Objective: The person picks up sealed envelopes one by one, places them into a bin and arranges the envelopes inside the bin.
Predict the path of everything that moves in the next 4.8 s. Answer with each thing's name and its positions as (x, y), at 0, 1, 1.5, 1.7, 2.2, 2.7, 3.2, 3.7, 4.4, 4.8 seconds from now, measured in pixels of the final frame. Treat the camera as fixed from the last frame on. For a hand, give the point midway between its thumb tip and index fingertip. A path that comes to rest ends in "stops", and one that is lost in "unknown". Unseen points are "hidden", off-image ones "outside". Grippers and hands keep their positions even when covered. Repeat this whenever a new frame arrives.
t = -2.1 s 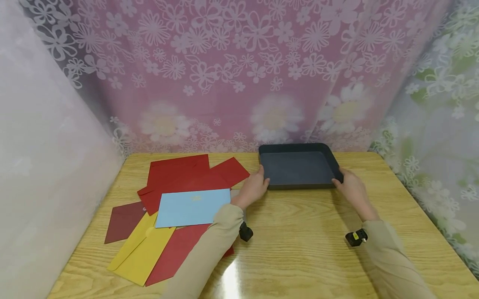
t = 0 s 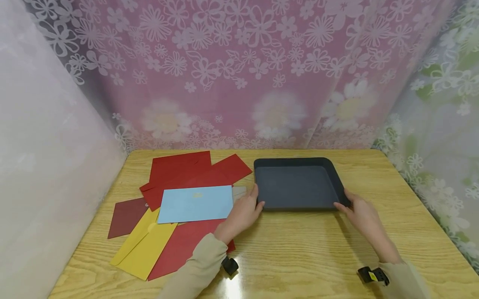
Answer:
dark rectangular tray: (300, 184) (301, 195) (301, 199) stops
left hand: (266, 193) (264, 206) (264, 210) (263, 211) (263, 212) (263, 213) (248, 203) (201, 188) (186, 193) (185, 192)
right hand: (344, 197) (346, 209) (347, 214) (348, 214) (332, 216) (333, 224) stops

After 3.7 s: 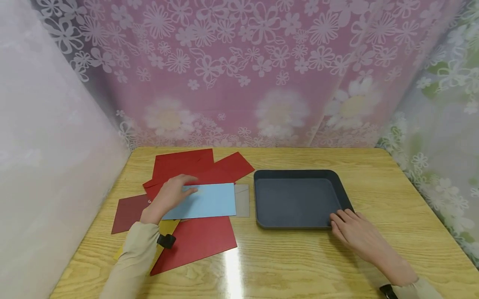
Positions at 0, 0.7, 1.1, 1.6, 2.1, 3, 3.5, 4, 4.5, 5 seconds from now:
light blue envelope: (200, 201) (200, 200) (200, 196) (203, 183) (231, 175) (301, 192) (302, 206) (298, 209) stops
left hand: (203, 186) (189, 191) (188, 189) (188, 172) (214, 163) (282, 175) (286, 188) (283, 195) (280, 186) (252, 174)

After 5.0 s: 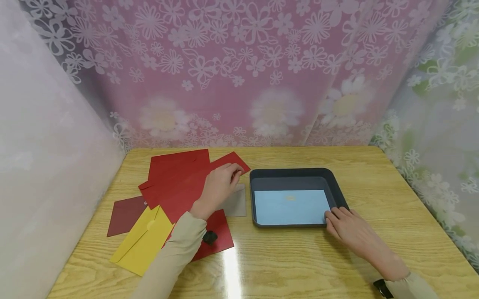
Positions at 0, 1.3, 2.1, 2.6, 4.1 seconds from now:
red envelope: (190, 193) (193, 191) (193, 187) (192, 180) (291, 195)
left hand: (248, 173) (182, 193) (177, 178) (178, 166) (279, 176)

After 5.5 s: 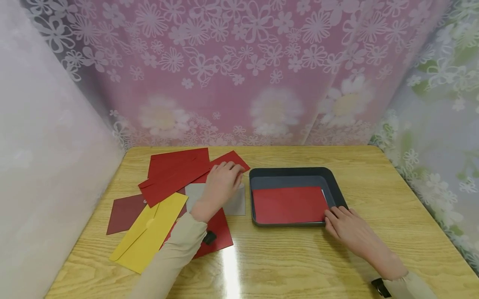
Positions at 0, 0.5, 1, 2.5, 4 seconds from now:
red envelope: (174, 179) (174, 179) (177, 178) (179, 180) (295, 168)
left hand: (247, 173) (192, 166) (172, 178) (180, 165) (284, 152)

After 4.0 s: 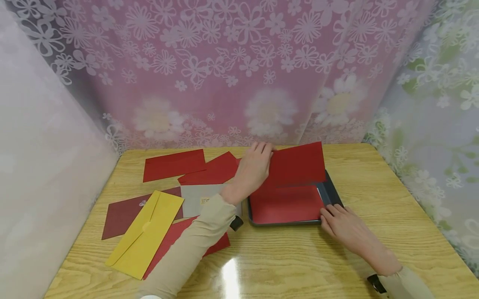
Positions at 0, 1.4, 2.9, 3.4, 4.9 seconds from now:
red envelope: (288, 168) (289, 206) stops
yellow envelope: (146, 233) (146, 233) (150, 234) (152, 235) (190, 187)
left hand: (278, 152) (279, 177) (148, 219) (149, 229) (199, 167)

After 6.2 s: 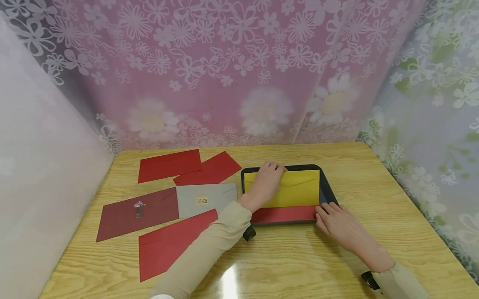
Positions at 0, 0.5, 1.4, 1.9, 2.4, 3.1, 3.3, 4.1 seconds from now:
yellow envelope: (283, 189) (284, 204) stops
red envelope: (175, 243) (175, 243) (175, 243) (175, 243) (176, 245) (178, 248) (178, 242) (178, 216)
left hand: (287, 174) (284, 189) (220, 172) (190, 203) (183, 228) (183, 232) (187, 223) (195, 189)

